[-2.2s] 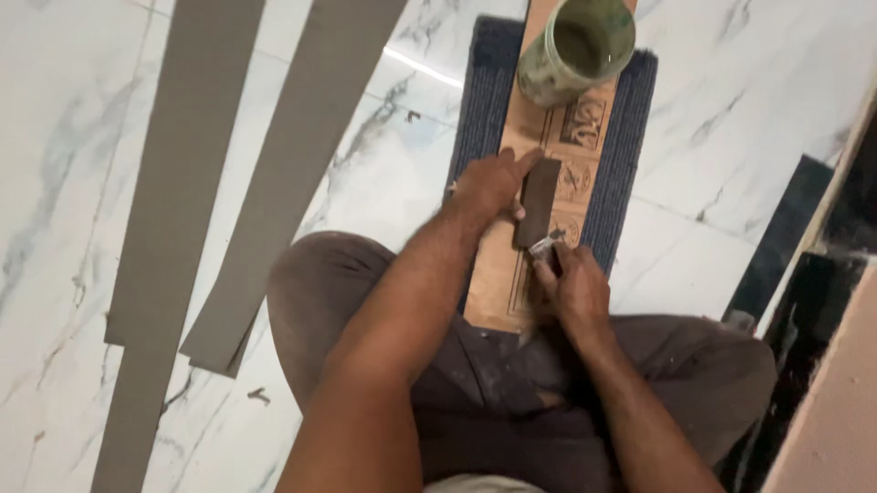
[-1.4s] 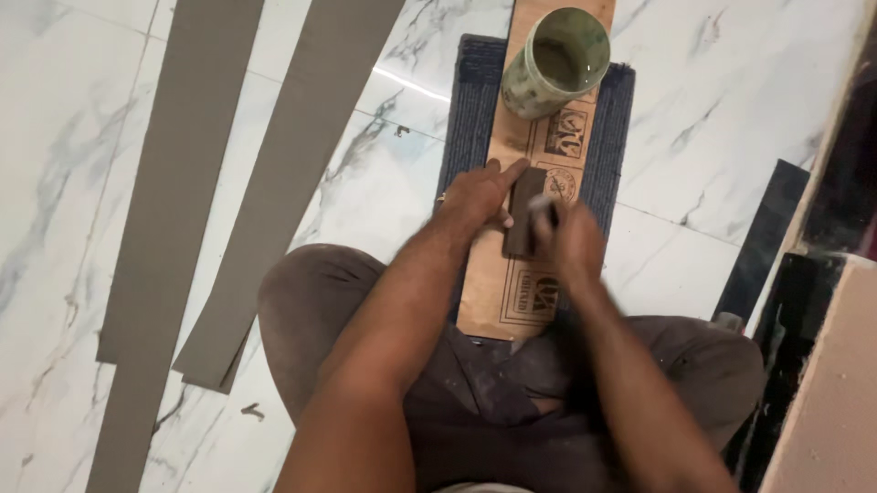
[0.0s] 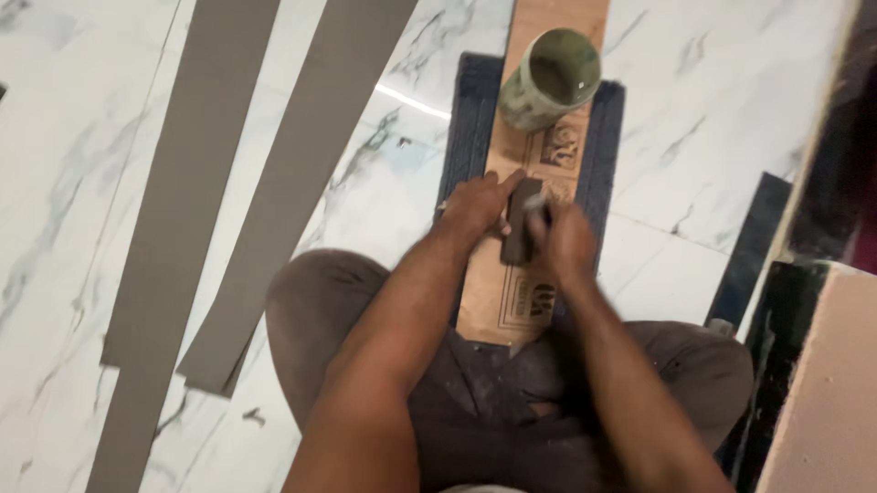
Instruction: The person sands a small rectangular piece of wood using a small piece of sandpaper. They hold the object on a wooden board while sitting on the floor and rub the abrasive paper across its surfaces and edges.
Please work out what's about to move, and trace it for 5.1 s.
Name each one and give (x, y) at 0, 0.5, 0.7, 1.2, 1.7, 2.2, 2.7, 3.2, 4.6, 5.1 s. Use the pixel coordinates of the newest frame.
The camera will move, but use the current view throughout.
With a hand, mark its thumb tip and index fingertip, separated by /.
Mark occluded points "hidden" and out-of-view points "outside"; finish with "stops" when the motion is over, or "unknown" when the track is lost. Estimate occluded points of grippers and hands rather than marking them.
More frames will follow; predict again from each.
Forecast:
small flat metal blade: (539, 211) (534, 228) (528, 255) (609, 134) (548, 93) (541, 221) (535, 217) (538, 199) (538, 217) (540, 212)
left hand: (501, 237)/(522, 169) (499, 237)/(516, 168) (497, 238)/(514, 169) (497, 242)/(512, 173) (498, 203)/(509, 183) (500, 226)/(505, 183) (503, 234)/(510, 172) stops
right hand: (533, 220)/(545, 217) (527, 231)/(541, 226) (520, 259)/(537, 246) (616, 141)/(634, 103) (554, 85)/(552, 71) (552, 226)/(552, 209) (529, 230)/(544, 207) (533, 212)/(541, 208) (532, 226)/(541, 220) (532, 218)/(541, 211)

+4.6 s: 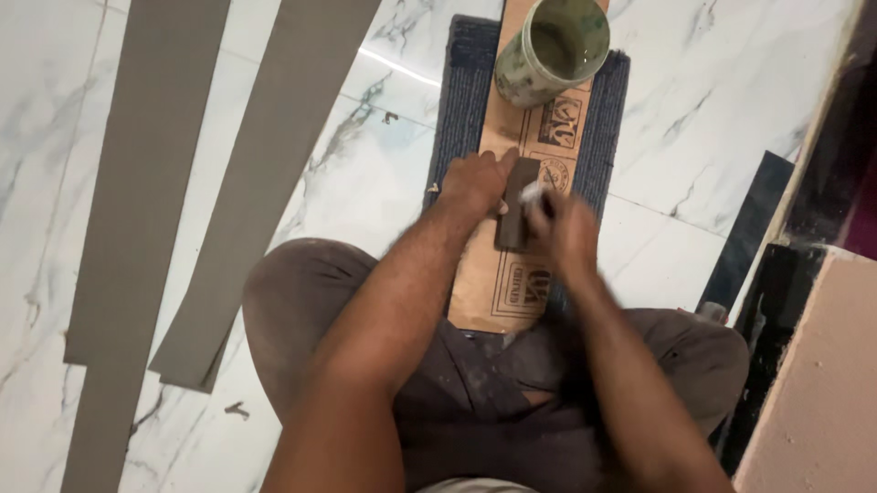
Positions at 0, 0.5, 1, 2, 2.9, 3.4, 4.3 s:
small flat metal blade: (537, 199) (540, 193) (541, 188) (540, 179) (534, 202) (534, 207) (526, 243)
right hand: (531, 209)/(541, 202) (531, 200)/(540, 192) (532, 200)/(547, 190) (533, 194)/(544, 186) (528, 207)/(539, 199) (529, 215)/(541, 213) (520, 251)/(537, 235)

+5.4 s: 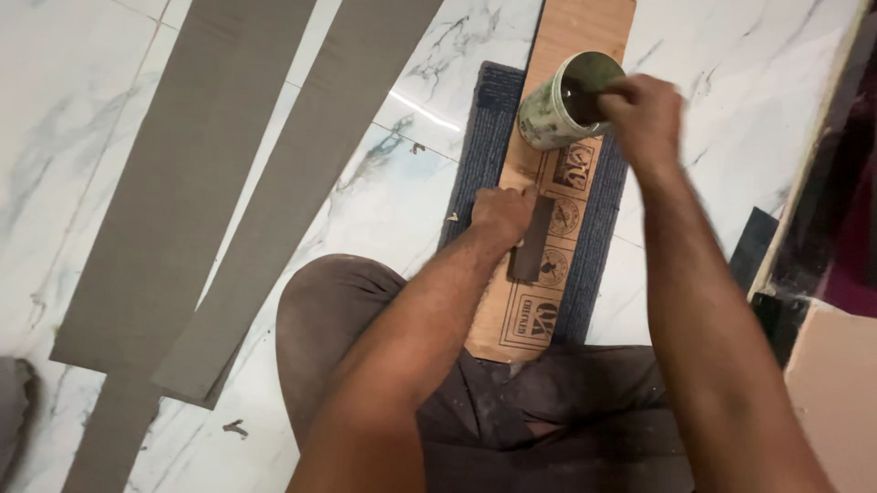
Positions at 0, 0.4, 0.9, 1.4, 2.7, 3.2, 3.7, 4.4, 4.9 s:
small flat metal blade: (586, 105) (561, 234) (555, 241) (556, 220) (556, 246) (555, 244) (561, 218) (548, 276) (546, 277)
right hand: (607, 102)/(603, 91) (581, 242)/(577, 225) (550, 253)/(564, 230) (550, 225)/(563, 216) (549, 258)/(565, 242) (548, 254)/(563, 241) (556, 226)/(566, 225) (540, 285)/(559, 267) (538, 285)/(555, 267)

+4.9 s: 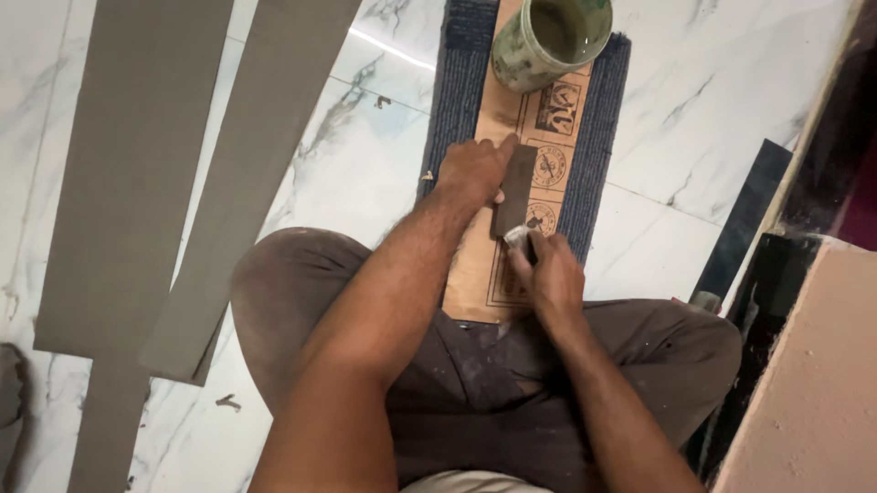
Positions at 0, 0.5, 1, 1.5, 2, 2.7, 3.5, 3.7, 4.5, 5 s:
small flat metal blade: (522, 242) (524, 235) (596, 163) (568, 39) (540, 206) (529, 235) (530, 235) (536, 192) (522, 239) (524, 223)
left hand: (496, 203)/(509, 135) (497, 200)/(511, 135) (498, 204)/(502, 149) (504, 156)/(502, 154) (499, 161)/(506, 148) (505, 187)/(511, 145) (506, 188)/(508, 156) (504, 186)/(512, 158) (499, 183)/(503, 150) (498, 177)/(503, 147)
right hand: (513, 251)/(532, 231) (516, 244)/(533, 228) (591, 174)/(606, 150) (578, 29)/(573, 20) (563, 205)/(555, 193) (526, 241)/(540, 216) (525, 245)/(541, 220) (530, 203)/(543, 187) (513, 248)/(533, 225) (519, 230)/(533, 218)

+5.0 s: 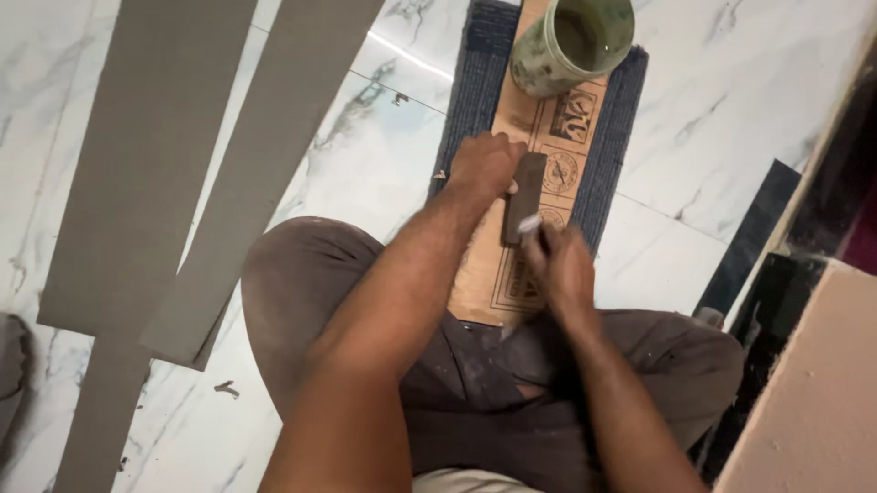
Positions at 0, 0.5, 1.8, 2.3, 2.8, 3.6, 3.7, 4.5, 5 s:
small flat metal blade: (534, 230) (537, 214) (615, 219) (628, 217) (651, 234) (621, 232) (628, 233) (634, 234) (629, 55)
left hand: (509, 184)/(515, 155) (511, 184)/(519, 151) (624, 192)/(594, 203) (623, 204)/(607, 200) (668, 228)/(671, 214) (658, 210)/(642, 213) (659, 210)/(641, 212) (628, 181)/(620, 195) (527, 154)/(520, 157)
right hand: (529, 237)/(544, 225) (532, 222)/(545, 209) (599, 228)/(645, 206) (607, 225)/(650, 201) (671, 239)/(632, 220) (641, 236)/(593, 221) (649, 236)/(604, 221) (663, 241)/(626, 225) (641, 52)/(643, 40)

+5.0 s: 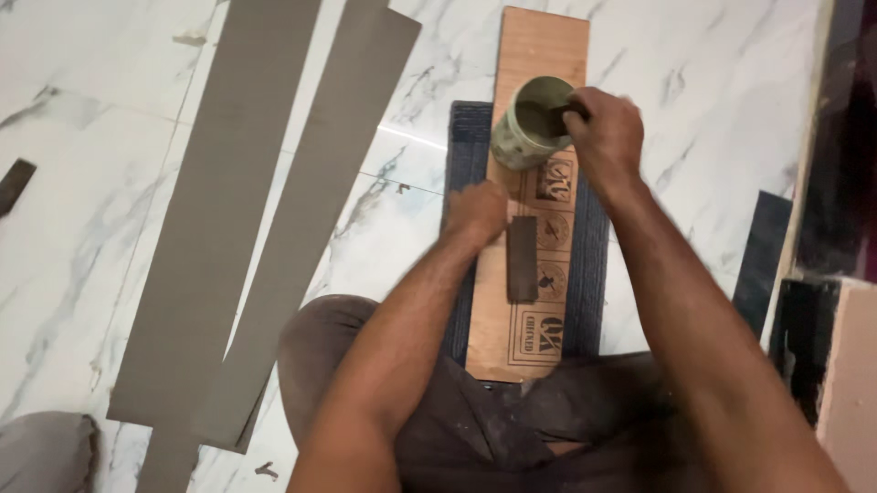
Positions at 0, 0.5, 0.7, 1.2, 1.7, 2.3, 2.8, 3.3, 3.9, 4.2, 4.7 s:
small flat metal blade: (562, 118) (575, 197) (531, 258) (528, 260) (530, 237) (533, 260) (532, 273) (531, 280) (530, 282) (532, 256) (533, 265)
right hand: (570, 114)/(571, 105) (585, 202)/(587, 203) (543, 258)/(539, 245) (524, 271)/(536, 244) (524, 249)/(537, 233) (527, 268)/(542, 256) (528, 280)/(541, 267) (525, 285)/(540, 269) (524, 288)/(540, 270) (527, 264)/(542, 252) (528, 275)/(545, 260)

